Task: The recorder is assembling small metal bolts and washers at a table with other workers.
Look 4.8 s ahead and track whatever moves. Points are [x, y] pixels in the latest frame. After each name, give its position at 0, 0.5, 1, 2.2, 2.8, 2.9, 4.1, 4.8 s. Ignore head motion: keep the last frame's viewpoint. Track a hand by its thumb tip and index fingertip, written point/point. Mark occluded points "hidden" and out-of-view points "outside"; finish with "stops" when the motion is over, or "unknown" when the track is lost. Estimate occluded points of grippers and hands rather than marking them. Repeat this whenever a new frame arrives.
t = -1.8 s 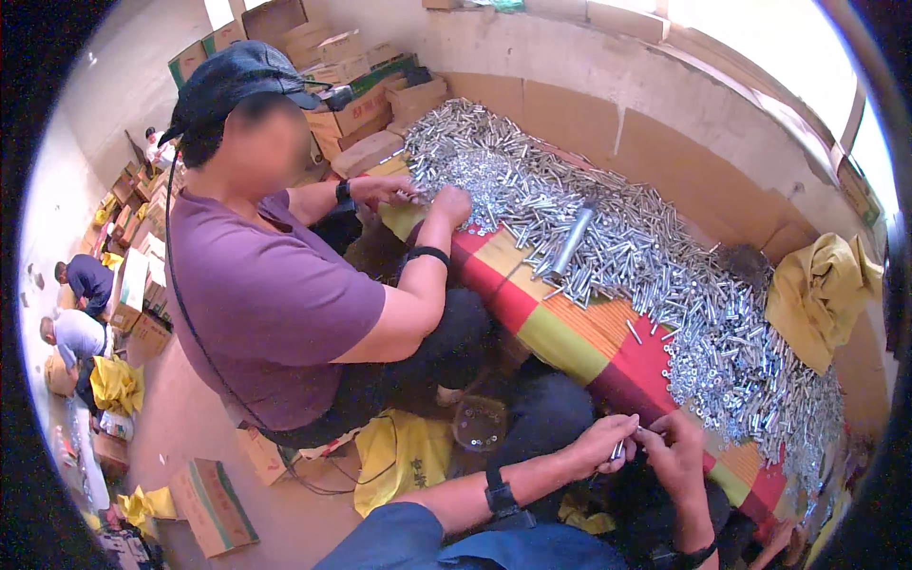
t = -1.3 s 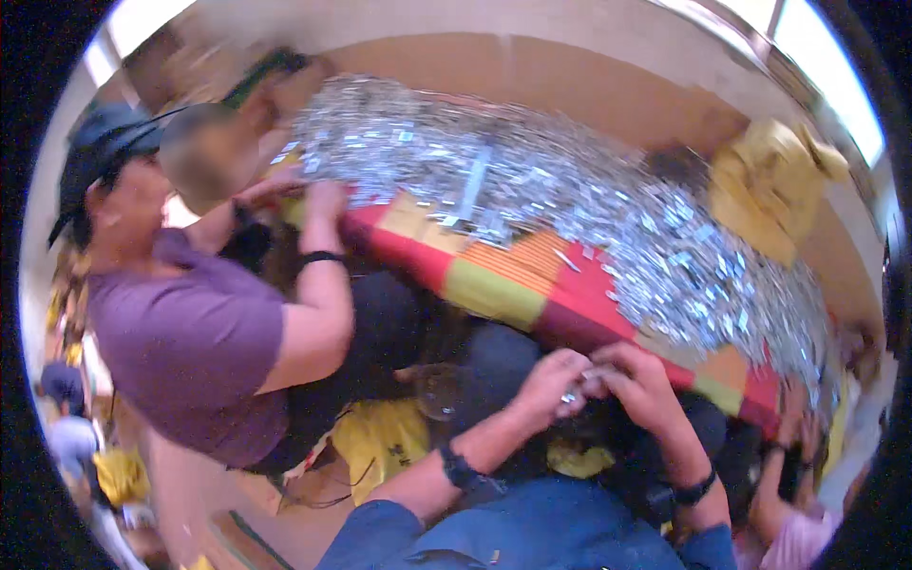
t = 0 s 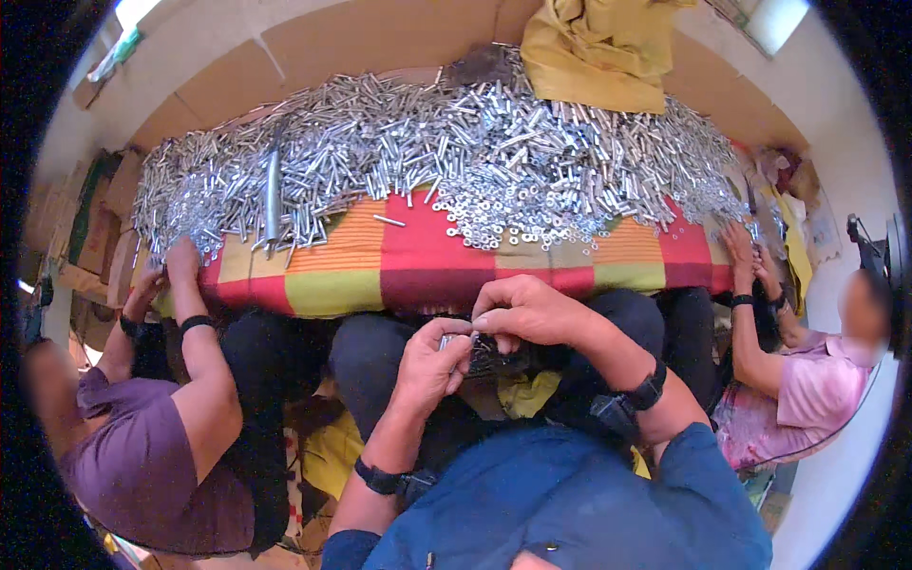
bunch of steel bolts: [446, 343] [453, 366] [453, 362] [446, 357] [448, 357] [448, 356] [446, 357] hidden
silver sleeved anchor bolt: [475, 333] [477, 329] [475, 327] [464, 317] stops
left hand: [469, 336]/[471, 335] [454, 322]/[467, 348] [454, 323]/[465, 347] [444, 315]/[458, 337] [446, 317]/[460, 339] [446, 316]/[461, 339] [445, 318]/[458, 339] [453, 320]/[461, 341]
right hand: [481, 323]/[479, 325] [491, 328]/[487, 325] [529, 253]/[534, 247] [484, 308]/[480, 305] [491, 289]/[489, 289] [495, 276]/[495, 274] [484, 313]/[480, 303] [479, 309]/[484, 312]

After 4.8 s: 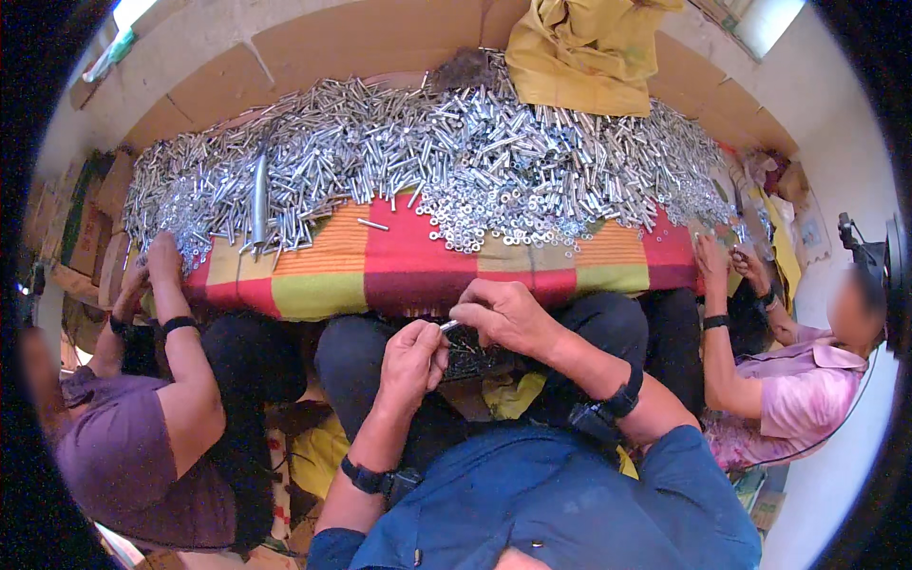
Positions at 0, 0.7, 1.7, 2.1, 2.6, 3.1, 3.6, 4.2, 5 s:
silver sleeved anchor bolt: hidden hidden hidden hidden [433, 350] [443, 335] [450, 368] [469, 337] [457, 330]
left hand: [434, 323]/[443, 344] [432, 326]/[441, 345] [441, 329]/[450, 350] [429, 322]/[449, 334] [415, 315]/[446, 324] [420, 314]/[454, 333] [450, 332]/[455, 342] [445, 329]/[457, 354] [436, 326]/[446, 350]
right hand: [460, 312]/[465, 316] [474, 357]/[470, 337] [520, 242]/[532, 243] [556, 209]/[565, 206] [477, 293]/[475, 285] [452, 324]/[447, 316] [457, 364]/[462, 358] [472, 338]/[472, 332] [522, 262]/[524, 259]

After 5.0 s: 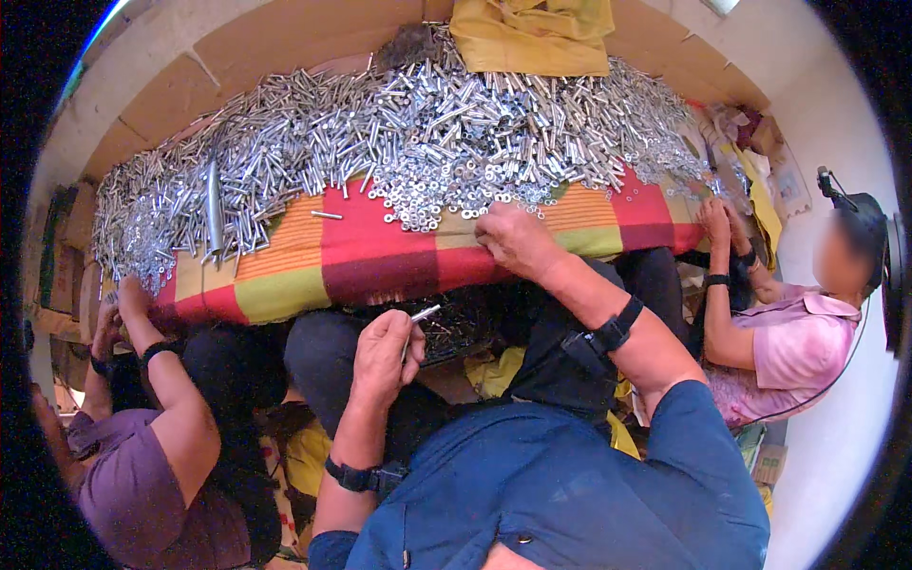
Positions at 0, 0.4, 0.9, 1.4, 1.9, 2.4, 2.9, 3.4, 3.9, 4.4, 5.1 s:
right hand: [488, 235]/[489, 231] [519, 211]/[520, 208] [524, 209]/[526, 208] [512, 215]/[508, 210] [508, 225]/[508, 219] [439, 292]/[441, 288] [438, 298]/[433, 296] [463, 231]/[468, 226] [480, 224]/[481, 216] [450, 299]/[448, 290] [434, 306]/[448, 306]

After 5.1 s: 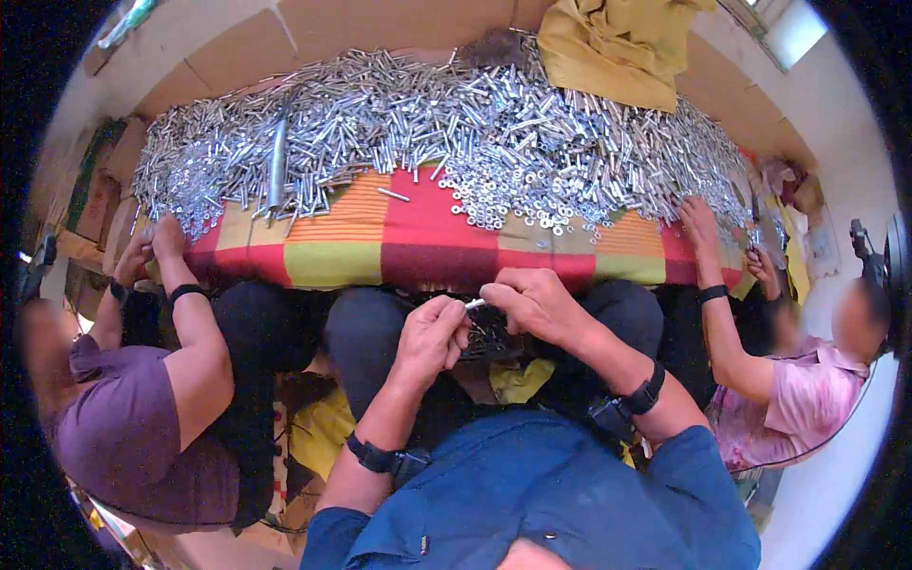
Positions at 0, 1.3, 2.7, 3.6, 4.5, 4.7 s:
silver sleeved anchor bolt: hidden hidden [457, 335] [457, 330] [485, 314] [486, 309]
left hand: [459, 303]/[465, 324] [452, 297]/[468, 317] [447, 293]/[472, 303] [445, 292]/[471, 296] [466, 309]/[470, 337] [466, 306]/[470, 334]
right hand: [488, 301]/[498, 303] [584, 195]/[593, 182] [483, 325]/[480, 312] [474, 304]/[472, 297] [511, 278]/[511, 284] [565, 227]/[572, 226]

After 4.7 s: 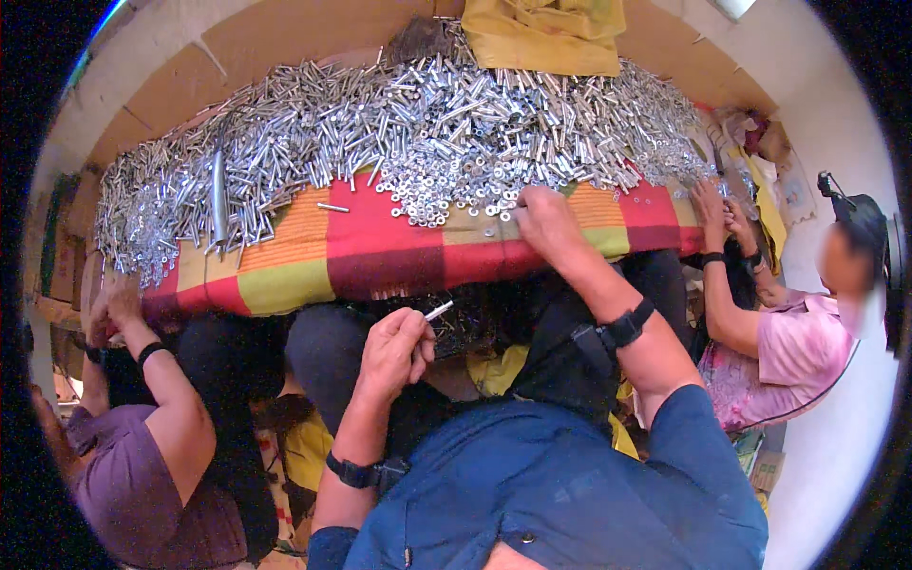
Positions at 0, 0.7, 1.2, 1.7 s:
right hand: [513, 211]/[522, 209] [507, 215]/[507, 211] [454, 273]/[456, 268] [439, 291]/[439, 287]

